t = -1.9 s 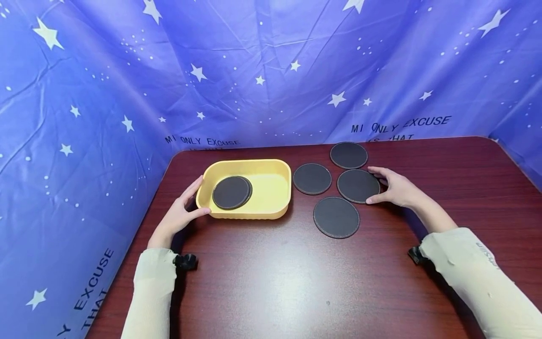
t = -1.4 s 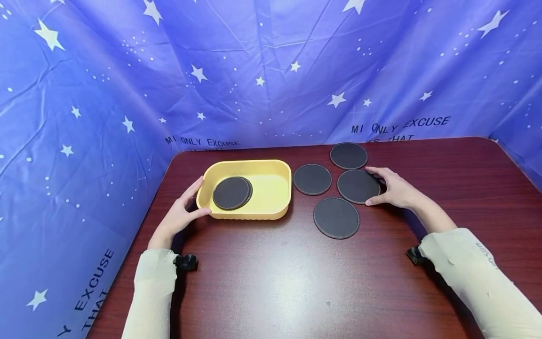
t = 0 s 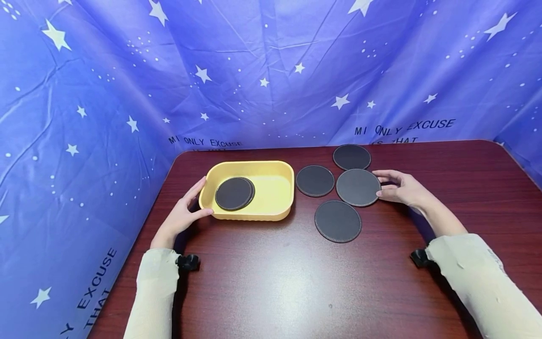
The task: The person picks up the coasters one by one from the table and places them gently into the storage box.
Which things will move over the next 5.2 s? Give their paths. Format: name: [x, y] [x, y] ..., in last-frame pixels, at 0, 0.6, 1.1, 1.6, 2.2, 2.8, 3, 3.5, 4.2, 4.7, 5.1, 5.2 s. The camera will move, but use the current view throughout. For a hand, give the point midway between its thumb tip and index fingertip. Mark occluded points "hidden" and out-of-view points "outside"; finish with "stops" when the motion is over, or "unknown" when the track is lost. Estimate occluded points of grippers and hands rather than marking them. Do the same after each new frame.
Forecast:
round black coaster: [358, 187] [357, 183] [350, 178] [340, 175] [325, 175] [309, 175] [301, 175] [277, 179] [248, 180] [236, 182] [235, 186] [235, 187]
right hand: [379, 184] [379, 179] [373, 175] [363, 172] [348, 170] [332, 169] [323, 169] [300, 173] [269, 175] [255, 176] [251, 179] [251, 180]

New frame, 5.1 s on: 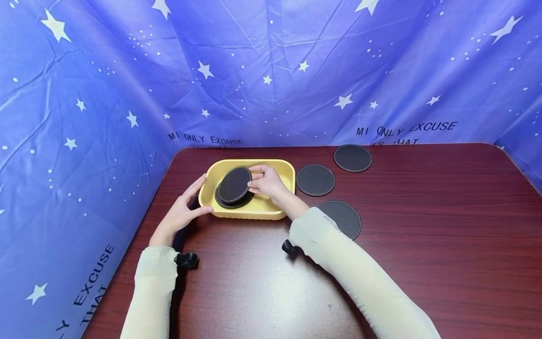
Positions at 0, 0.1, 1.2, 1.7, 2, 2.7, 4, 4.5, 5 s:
right hand: [251, 177] [251, 178] [251, 183] [256, 180] [264, 182] [299, 190] [347, 214] [345, 223] [346, 221]

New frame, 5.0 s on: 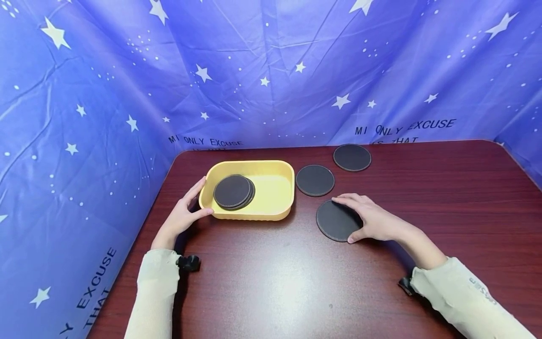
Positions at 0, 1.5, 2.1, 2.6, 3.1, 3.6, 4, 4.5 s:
round black coaster: [340, 220] [340, 205] [339, 199] [336, 195] [331, 191] [318, 186] [300, 184] [267, 181]
right hand: [345, 221] [357, 200] [358, 194] [356, 191] [351, 188] [338, 181] [320, 179] [285, 174]

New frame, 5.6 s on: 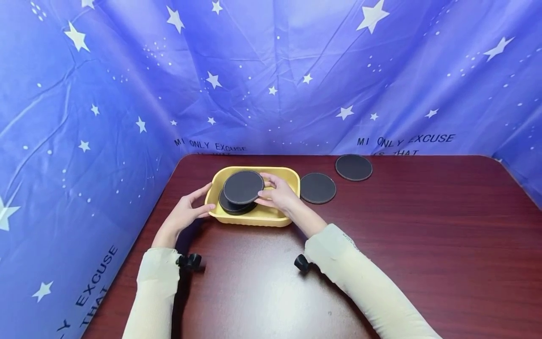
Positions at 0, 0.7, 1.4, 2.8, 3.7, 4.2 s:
round black coaster: [244, 187] [242, 195] [237, 196] stops
right hand: [262, 184] [260, 192] [259, 188] [287, 176] [333, 166] [358, 159]

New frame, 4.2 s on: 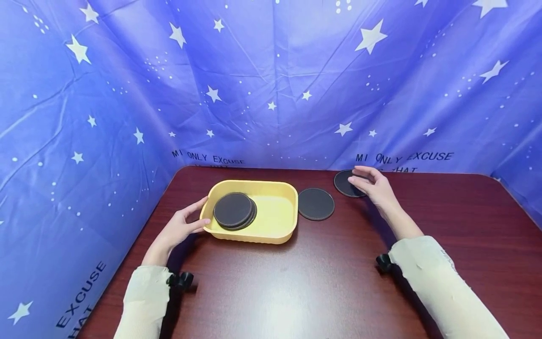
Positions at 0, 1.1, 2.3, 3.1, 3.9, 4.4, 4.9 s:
round black coaster: [352, 184] [352, 184] [354, 182] [354, 182] [351, 189] [344, 191] [337, 193]
right hand: [356, 173] [374, 172] [364, 181] [370, 182] [370, 189] [366, 189] [358, 191]

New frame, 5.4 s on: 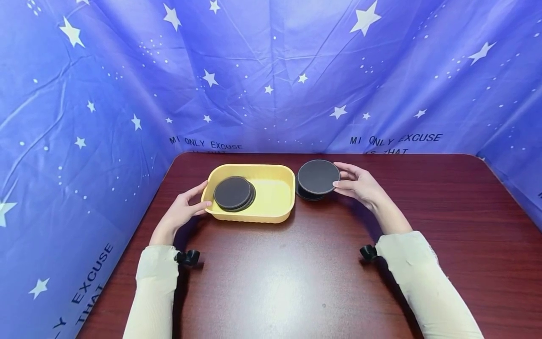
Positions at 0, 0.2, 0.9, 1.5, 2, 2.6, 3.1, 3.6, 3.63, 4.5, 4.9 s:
round black coaster: [318, 177] [313, 177] [295, 178] [275, 180] [255, 180] [238, 187] [233, 190] stops
right hand: [339, 174] [334, 173] [315, 174] [295, 175] [274, 174] [256, 182] [253, 185] [253, 184] [254, 184] [269, 175] [284, 169]

